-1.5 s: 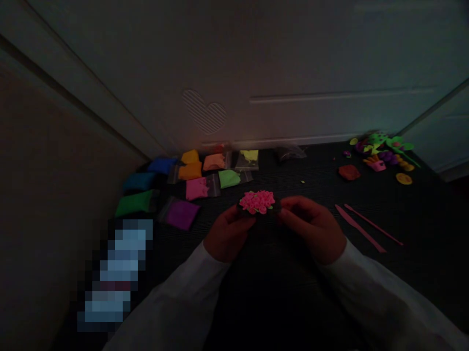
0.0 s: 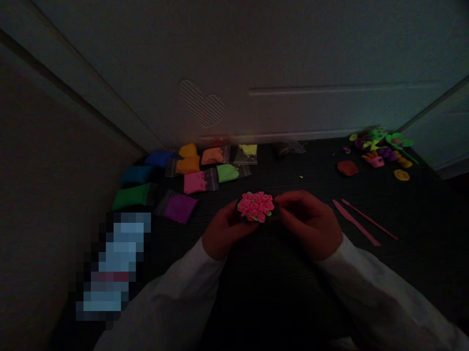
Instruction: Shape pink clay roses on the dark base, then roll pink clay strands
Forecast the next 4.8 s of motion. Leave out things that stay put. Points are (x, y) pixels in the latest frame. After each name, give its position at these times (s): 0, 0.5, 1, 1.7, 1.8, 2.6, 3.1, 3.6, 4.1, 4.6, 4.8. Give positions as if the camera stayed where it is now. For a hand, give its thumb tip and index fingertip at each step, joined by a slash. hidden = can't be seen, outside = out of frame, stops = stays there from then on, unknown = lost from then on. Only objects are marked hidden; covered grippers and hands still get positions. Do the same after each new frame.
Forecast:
pink clay rose bouquet with dark base: (256, 208) (258, 213) (255, 213) (256, 214) (256, 215) (256, 214) (239, 194) (247, 199) (254, 205) stops
left hand: (259, 222)/(260, 202) (263, 230)/(262, 205) (260, 230)/(258, 207) (262, 232)/(260, 208) (261, 232)/(261, 209) (265, 233)/(265, 210) (252, 211)/(250, 197) (258, 216)/(254, 199) (260, 221)/(257, 202) stops
right hand: (279, 214)/(275, 203) (280, 216)/(277, 206) (280, 216)/(279, 197) (279, 216)/(275, 202) (279, 217)/(276, 204) (275, 233)/(261, 213) (296, 201)/(285, 184) (263, 224)/(262, 209) stops

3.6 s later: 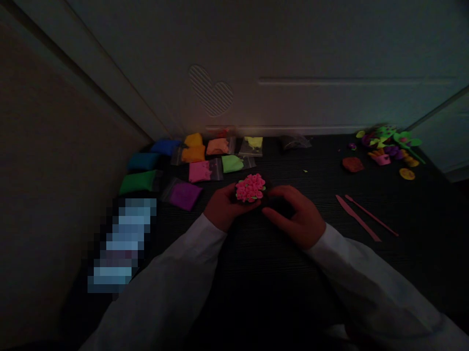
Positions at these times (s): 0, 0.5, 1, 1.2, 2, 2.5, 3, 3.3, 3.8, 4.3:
pink clay rose bouquet with dark base: (251, 189) (258, 195) (261, 197) (259, 197) (263, 194) (264, 196) (264, 199) stops
left hand: (261, 205)/(257, 190) (263, 210)/(261, 192) (263, 212)/(261, 194) (262, 212)/(261, 194) (261, 210)/(253, 175) (259, 210)/(256, 180) (261, 210)/(260, 180) stops
right hand: (266, 213)/(265, 198) (264, 211)/(265, 200) (264, 212)/(264, 199) (264, 212)/(264, 201) (266, 208)/(263, 198) (267, 208)/(266, 204) (269, 210)/(268, 202) (269, 210)/(270, 205) (271, 211)/(272, 207) (271, 211)/(270, 204)

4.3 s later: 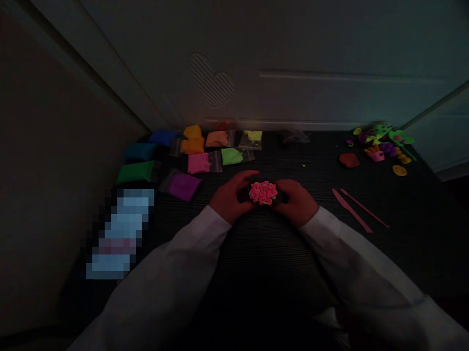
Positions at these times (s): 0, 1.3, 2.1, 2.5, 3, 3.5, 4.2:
pink clay rose bouquet with dark base: (263, 193) (264, 196) (267, 190) (265, 179) (257, 179) (256, 182) (263, 204)
left hand: (259, 205)/(259, 174) (252, 204)/(252, 185) (260, 201)/(260, 189) (261, 194)/(262, 187) (259, 195)/(262, 189) (257, 200)/(262, 192) unknown
right hand: (268, 203)/(268, 196) (270, 206)/(269, 188) (269, 202)/(264, 191) (271, 200)/(269, 194) (279, 196)/(271, 196) (271, 217)/(264, 201) (284, 227)/(277, 190)

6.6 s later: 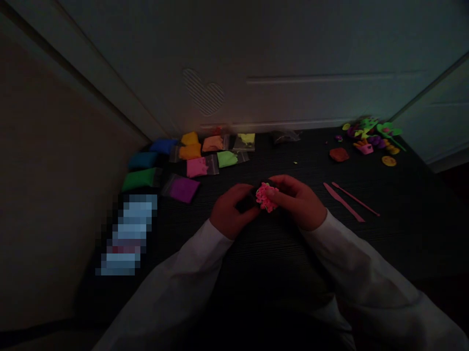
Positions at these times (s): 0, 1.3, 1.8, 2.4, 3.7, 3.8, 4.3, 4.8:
right hand: (267, 194)/(267, 183) (274, 183)/(268, 184) (275, 181)/(265, 185) (275, 181)/(267, 181) (281, 183)/(277, 184) (278, 186)/(276, 186) (273, 186)/(274, 188) (277, 187)/(274, 189)

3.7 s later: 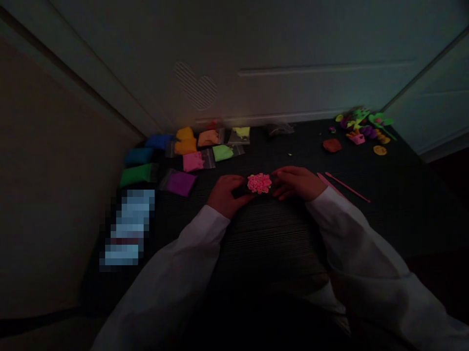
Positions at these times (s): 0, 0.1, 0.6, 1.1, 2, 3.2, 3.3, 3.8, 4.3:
pink clay rose bouquet with dark base: (259, 183) (260, 184) (256, 185) (258, 185) (254, 170) stops
left hand: (254, 197)/(249, 184) (254, 196)/(250, 186) (253, 197)/(250, 185) (254, 197)/(250, 185) (251, 189)/(252, 183) (253, 187)/(253, 183) (253, 187)/(253, 182) (251, 186)/(253, 181) (249, 184)/(252, 178)
right hand: (275, 174)/(272, 175) (272, 177)/(270, 177) (267, 176)/(268, 179) (271, 178)/(269, 180) (260, 186)/(258, 184) (257, 186)/(254, 177) (257, 186)/(254, 177) (256, 186)/(253, 178) (257, 187)/(255, 181)

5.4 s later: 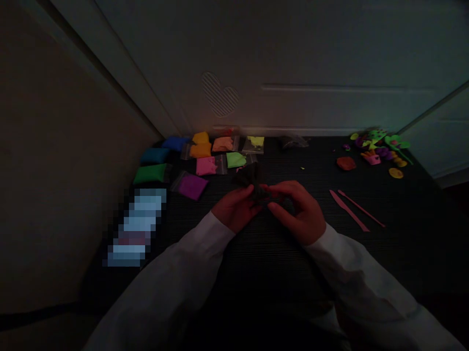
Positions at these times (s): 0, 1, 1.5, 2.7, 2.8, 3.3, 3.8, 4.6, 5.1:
pink clay rose bouquet with dark base: (251, 179) (253, 182) (259, 185) (267, 181) stops
left hand: (254, 186)/(263, 186) (260, 197)/(259, 184) (266, 201)/(261, 185) (266, 197)/(265, 190) (266, 197)/(265, 191) (266, 196)/(264, 193) (265, 196)/(264, 192) (267, 198)/(265, 192) (263, 195)/(263, 191)
right hand: (273, 207)/(269, 190) (278, 205)/(269, 193) (275, 199)/(271, 189) (271, 197)/(271, 194) stops

